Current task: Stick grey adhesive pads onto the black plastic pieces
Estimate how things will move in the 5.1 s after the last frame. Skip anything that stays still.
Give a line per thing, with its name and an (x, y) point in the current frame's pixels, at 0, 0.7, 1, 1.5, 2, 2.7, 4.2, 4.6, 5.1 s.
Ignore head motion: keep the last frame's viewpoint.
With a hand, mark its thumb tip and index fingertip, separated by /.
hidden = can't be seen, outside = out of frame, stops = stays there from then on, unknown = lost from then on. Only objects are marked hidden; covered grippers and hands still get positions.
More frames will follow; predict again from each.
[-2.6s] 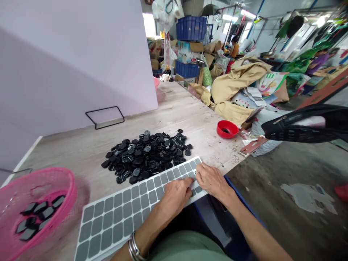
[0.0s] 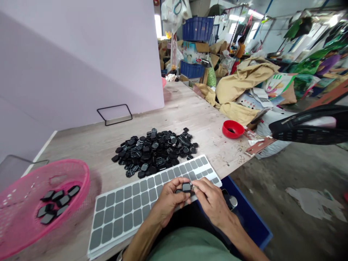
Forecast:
black plastic piece: (186, 188) (189, 190) (180, 181) hidden hidden hidden (177, 199) (177, 198) hidden
black plastic piece: hidden hidden hidden hidden hidden (175, 195) (186, 197) stops
grey adhesive pad: (186, 187) (189, 189) hidden hidden hidden hidden (177, 199) (177, 197) hidden
grey adhesive pad: hidden hidden hidden hidden (199, 166) (183, 208) (187, 193) (186, 195) (185, 196)
left hand: (191, 195)/(189, 182) (190, 187)/(190, 187) (183, 183)/(187, 180) (189, 188)/(193, 187) (163, 178)/(169, 171) (174, 197)/(177, 194) (190, 206)/(188, 193) (189, 206)/(188, 191) (187, 197)/(188, 194)
right hand: (198, 188)/(189, 185) (198, 191)/(191, 191) (212, 173)/(208, 171) (198, 172)/(197, 174) (204, 166)/(202, 169) (191, 201)/(181, 189) (200, 195)/(192, 190) (198, 197)/(190, 194) (196, 198)/(188, 197)

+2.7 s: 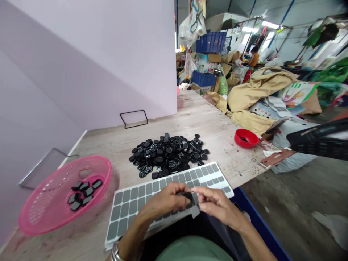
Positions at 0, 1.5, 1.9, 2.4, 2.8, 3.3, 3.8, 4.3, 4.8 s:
black plastic piece: (186, 197) (198, 200) (197, 200) (197, 201) hidden hidden hidden hidden hidden
black plastic piece: hidden (155, 175) (155, 175) (155, 175) (155, 175) (155, 175) (155, 175) (155, 175) (165, 182)
grey adhesive pad: (195, 211) (199, 196) (197, 199) (196, 200) hidden hidden hidden hidden hidden
grey adhesive pad: hidden hidden hidden hidden hidden hidden hidden (202, 178) (203, 184)
left hand: (186, 199)/(188, 196) (201, 210)/(199, 197) (200, 209)/(199, 195) (199, 201)/(199, 198) (138, 176)/(141, 172) (178, 189)/(180, 177) (199, 202)/(200, 191) (172, 183)/(177, 183) (154, 174)/(158, 174)
right hand: (203, 205)/(192, 191) (211, 200)/(203, 194) (210, 201)/(201, 198) (207, 203)/(199, 201) (216, 194)/(211, 188) (216, 182)/(213, 184) (204, 181)/(202, 183) (208, 178)/(207, 181) (212, 187)/(207, 186)

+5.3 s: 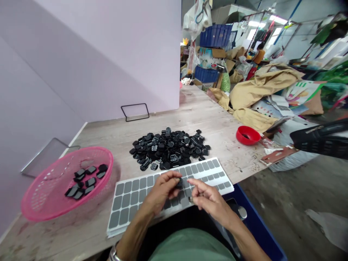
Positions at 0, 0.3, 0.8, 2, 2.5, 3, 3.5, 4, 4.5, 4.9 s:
black plastic piece: (179, 183) (186, 186) (190, 188) (192, 188) hidden hidden hidden hidden hidden hidden
grey adhesive pad: (185, 202) (188, 210) (196, 188) (193, 187) hidden hidden hidden hidden hidden hidden
grey adhesive pad: hidden hidden hidden hidden hidden hidden hidden hidden (230, 168) (219, 174)
left hand: (180, 177)/(180, 175) (191, 190)/(189, 182) (196, 196)/(191, 183) (199, 196)/(194, 183) (191, 173)/(190, 172) (218, 174)/(223, 168) (215, 173)/(220, 168) (215, 172)/(218, 168) (200, 156)/(205, 157) (200, 151)/(202, 154)
right hand: (195, 199)/(186, 183) (198, 207)/(187, 188) (208, 191)/(202, 181) (205, 191)/(196, 187) (228, 178)/(221, 175) (223, 159)/(221, 160) (222, 159)/(219, 160) (220, 155)/(221, 159) (237, 169)/(233, 171) (225, 176)/(218, 169)

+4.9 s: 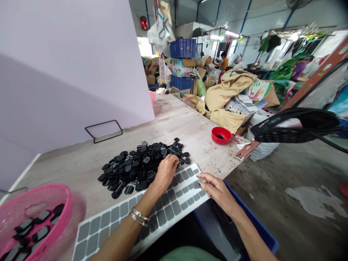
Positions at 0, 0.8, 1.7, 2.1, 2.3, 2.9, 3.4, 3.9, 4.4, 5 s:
black plastic piece: hidden (172, 199) (178, 202) (182, 200) hidden hidden hidden hidden hidden hidden
black plastic piece: (129, 189) (129, 189) (129, 189) (129, 189) (129, 189) (129, 189) (129, 189) (129, 189) (149, 197) (174, 206)
grey adhesive pad: (197, 184) (181, 206) (178, 201) hidden hidden hidden hidden hidden hidden hidden
grey adhesive pad: hidden hidden hidden hidden hidden hidden (189, 170) (200, 182) (195, 188) (173, 234)
left hand: (177, 162)/(180, 165) (178, 207)/(175, 193) (185, 210)/(180, 197) (182, 199)/(181, 199) (177, 191)/(180, 187) (187, 186)/(192, 181) (187, 192)/(189, 190) (47, 214)/(42, 214) (129, 192)/(130, 191) (180, 217)/(178, 199)
right hand: (202, 184)/(196, 178) (188, 204)/(180, 191) (191, 203)/(182, 199) (191, 202)/(185, 203) (207, 180)/(202, 179) (196, 167)/(195, 169) (192, 167)/(195, 171) (204, 181)/(203, 180) (201, 190)/(199, 191) (182, 227)/(168, 209)

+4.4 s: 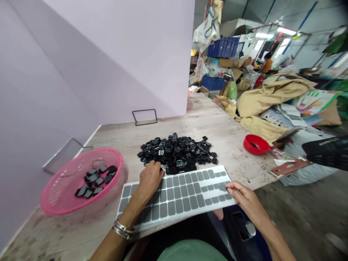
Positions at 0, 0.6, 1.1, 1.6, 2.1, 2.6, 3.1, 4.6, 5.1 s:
black plastic piece: (177, 181) (199, 197) (202, 194) (203, 194) (204, 193) (204, 193) (205, 194) hidden hidden
grey adhesive pad: (222, 187) (200, 219) (209, 191) (206, 191) (206, 192) (206, 191) (208, 190) hidden hidden
left hand: (162, 171)/(161, 170) (210, 206)/(207, 191) (212, 203)/(208, 190) (213, 201)/(207, 188) (214, 200)/(207, 188) (214, 200)/(208, 188) (215, 201)/(208, 188) (214, 188)/(219, 191) (218, 191)/(220, 192)
right hand: (229, 190)/(226, 191) (209, 216)/(197, 196) (221, 194)/(214, 187) (217, 195)/(210, 193) (217, 195)/(210, 194) (217, 194)/(210, 194) (219, 194)/(213, 192) (222, 170)/(220, 172) (217, 168)/(216, 171)

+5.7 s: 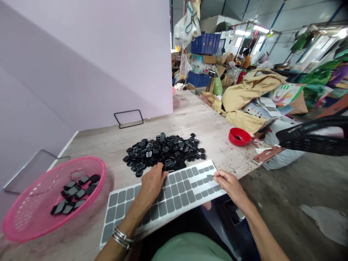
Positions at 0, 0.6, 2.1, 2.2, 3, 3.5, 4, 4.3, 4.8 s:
grey adhesive pad: (210, 178) (188, 204) (194, 189) (194, 188) hidden hidden hidden hidden hidden
grey adhesive pad: hidden hidden hidden hidden hidden hidden hidden (199, 172) (202, 181)
left hand: (164, 172)/(163, 171) (192, 191)/(191, 184) (198, 198)/(195, 187) (197, 193)/(195, 187) (199, 197)/(201, 195) (195, 186)/(200, 178) (194, 188)/(199, 182) (154, 176)/(158, 177) (139, 174)/(141, 173)
right hand: (216, 177)/(215, 181) (197, 201)/(187, 188) (204, 191)/(197, 189) (204, 190)/(197, 189) (216, 180)/(214, 182) (201, 166)/(200, 168) (197, 166)/(198, 170) (205, 171)/(204, 176) (208, 181)/(205, 182)

